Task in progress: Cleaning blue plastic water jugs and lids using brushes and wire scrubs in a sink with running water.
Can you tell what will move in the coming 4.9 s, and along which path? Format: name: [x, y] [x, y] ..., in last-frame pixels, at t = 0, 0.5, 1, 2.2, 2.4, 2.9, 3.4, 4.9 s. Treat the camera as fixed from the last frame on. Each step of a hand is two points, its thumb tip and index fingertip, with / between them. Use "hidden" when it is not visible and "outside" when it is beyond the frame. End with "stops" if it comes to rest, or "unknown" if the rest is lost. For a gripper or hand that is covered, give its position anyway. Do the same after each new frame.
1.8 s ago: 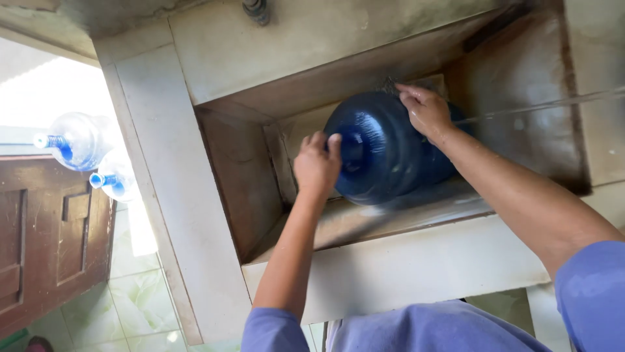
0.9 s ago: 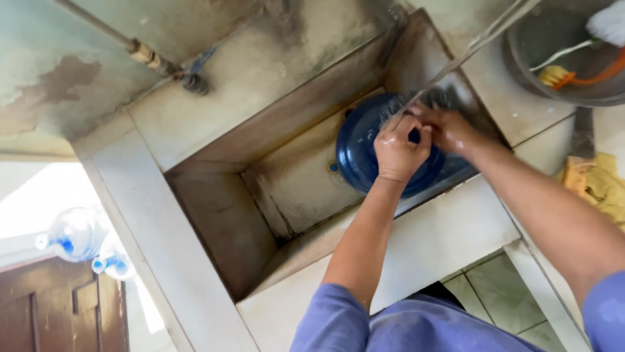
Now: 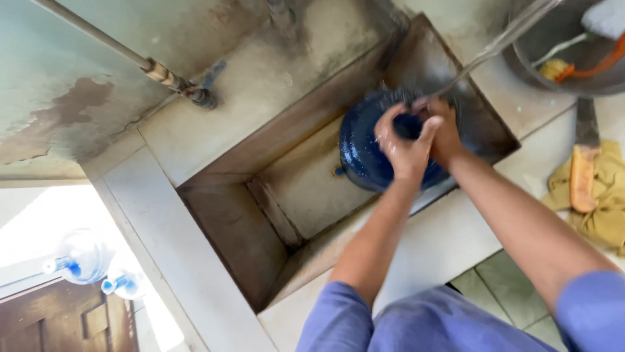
round blue water jug: [393, 142] [397, 138] [374, 125] [380, 123] [377, 121] [394, 129] [379, 133] [394, 135]
steel wire scrubber: [428, 99] [454, 97] [436, 134] [428, 87] [422, 134] [533, 60] [559, 20] [559, 20]
long-handled white bottle brush: [605, 19] hidden hidden hidden hidden hidden outside [555, 266]
left hand: [440, 119]/[406, 108] [437, 138]/[418, 119] [410, 116]/[393, 98] [422, 121]/[405, 99] [420, 119]/[405, 100] [445, 134]/[425, 109] [431, 130]/[413, 115] [437, 133]/[424, 105]
right hand: [417, 120]/[417, 110] [430, 108]/[440, 115] [408, 124]/[411, 108] [421, 88]/[428, 98] [406, 146]/[406, 135] [585, 55]/[580, 31] outside [523, 223]/[526, 199]

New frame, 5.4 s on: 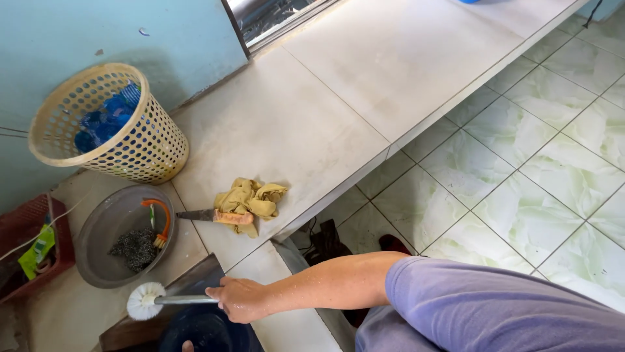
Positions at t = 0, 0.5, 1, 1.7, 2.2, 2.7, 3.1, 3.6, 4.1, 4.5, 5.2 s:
round blue water jug: [214, 348] outside outside outside outside outside outside outside outside outside hidden
long-handled white bottle brush: [210, 298] [200, 329] [197, 297] [231, 280] [231, 280] [231, 280] [231, 280] [231, 280] [231, 280] [231, 280] hidden
right hand: [227, 311]/[208, 293] [218, 339]/[200, 323] [201, 298]/[190, 288] outside outside [381, 329]/[342, 305] [400, 274]/[389, 258] [407, 240]/[393, 242] [500, 103]/[463, 112] [562, 11]/[526, 21] outside

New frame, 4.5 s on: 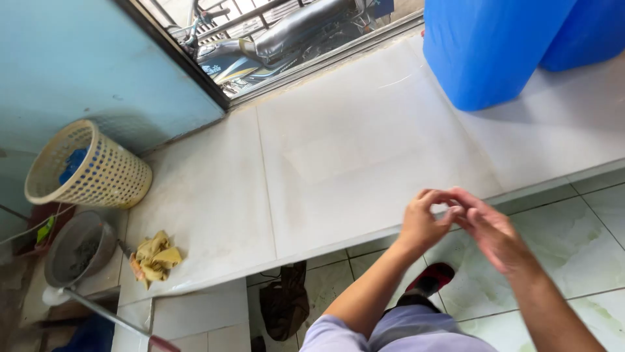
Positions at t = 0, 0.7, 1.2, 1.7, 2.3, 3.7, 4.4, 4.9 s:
left hand: [457, 211]/[454, 200] outside outside outside outside outside unknown
right hand: [477, 213]/[456, 193] outside outside outside unknown

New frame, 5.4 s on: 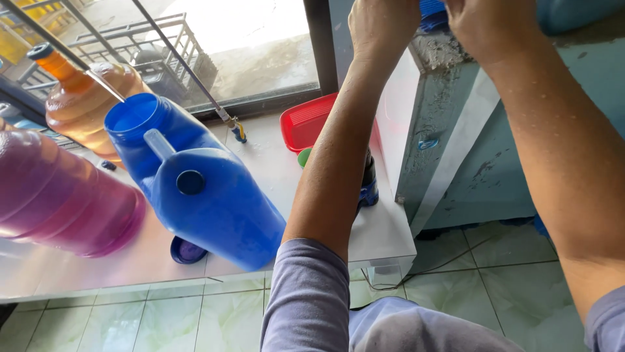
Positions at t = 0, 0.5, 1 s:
blue plastic cap seal: [433, 14] [379, 148] [29, 333]
left hand: outside [337, 163]/[319, 146] outside

